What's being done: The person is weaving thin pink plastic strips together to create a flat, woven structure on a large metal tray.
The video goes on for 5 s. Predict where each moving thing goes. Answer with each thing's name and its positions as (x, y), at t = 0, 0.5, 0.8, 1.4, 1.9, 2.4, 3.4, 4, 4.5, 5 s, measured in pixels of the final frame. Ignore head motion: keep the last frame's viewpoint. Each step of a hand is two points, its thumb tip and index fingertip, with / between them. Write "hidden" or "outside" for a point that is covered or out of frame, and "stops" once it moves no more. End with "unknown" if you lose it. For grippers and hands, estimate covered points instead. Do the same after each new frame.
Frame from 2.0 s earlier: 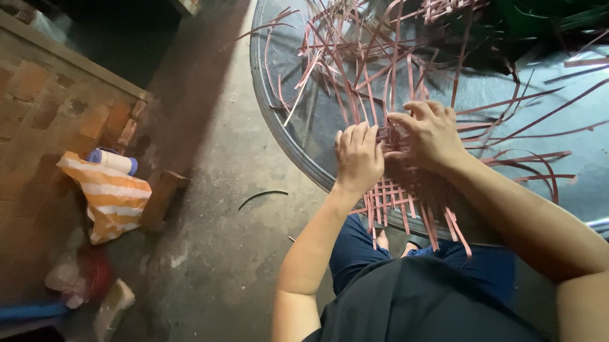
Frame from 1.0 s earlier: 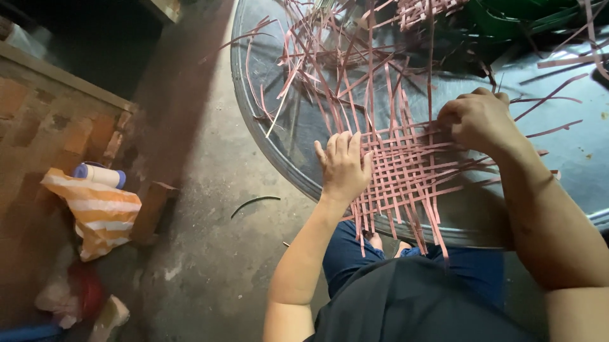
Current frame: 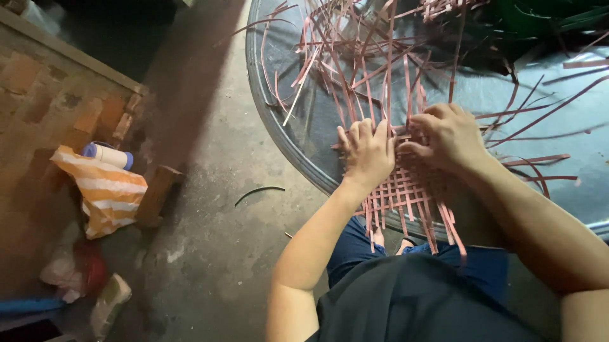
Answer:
left hand: (393, 139)/(385, 122) (389, 139)/(383, 131) (388, 140)/(381, 138) (374, 145)/(375, 127) (338, 136)/(332, 123) (342, 132)/(352, 125) (353, 104)/(349, 100) (360, 107)/(358, 105) (353, 127)/(353, 127) (356, 151)/(354, 152)
right hand: (405, 146)/(413, 121) (398, 153)/(418, 134) (400, 153)/(418, 132) (412, 125)/(413, 117) (380, 143)/(367, 133) (368, 140)/(360, 137) (365, 137)/(367, 138) (367, 138)/(363, 135) stops

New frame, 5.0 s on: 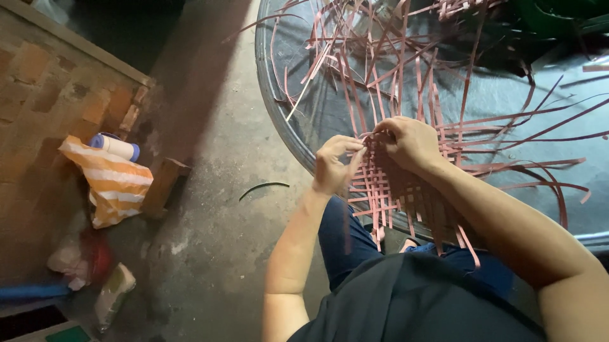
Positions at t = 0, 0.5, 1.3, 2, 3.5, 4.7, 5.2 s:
left hand: (365, 149)/(363, 150) (354, 130)/(364, 124) (356, 134)/(351, 136) (349, 138)/(347, 146) (351, 119)/(355, 116) (356, 144)/(352, 129) (376, 158)/(352, 130)
right hand: (379, 136)/(376, 131) (380, 136)/(373, 130) (379, 137)/(371, 129) (380, 138)/(374, 131) (374, 133)/(368, 125) (372, 131)/(369, 123) (404, 167)/(415, 116)

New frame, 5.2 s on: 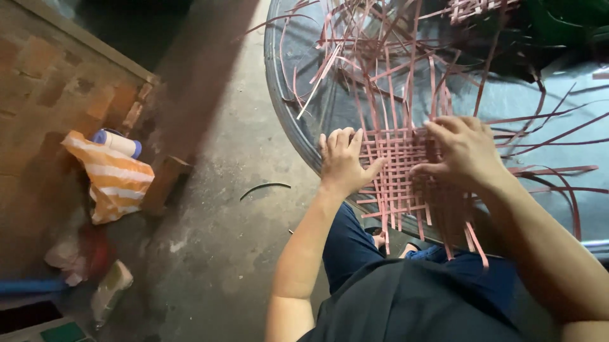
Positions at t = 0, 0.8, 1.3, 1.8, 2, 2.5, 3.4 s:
woven mat of pink plastic strips: (409, 170) (407, 171) (411, 173) (423, 170) (423, 170) stops
left hand: (385, 161)/(361, 132) (391, 168)/(367, 130) (396, 163)/(377, 132) (402, 166)/(385, 133) (403, 164)/(392, 137) stops
right hand: (412, 171)/(425, 120) (401, 174)/(413, 128) (421, 137)/(426, 119) (515, 127)/(494, 123) (521, 126)/(489, 125) (481, 130)/(475, 124) (482, 107)/(484, 99)

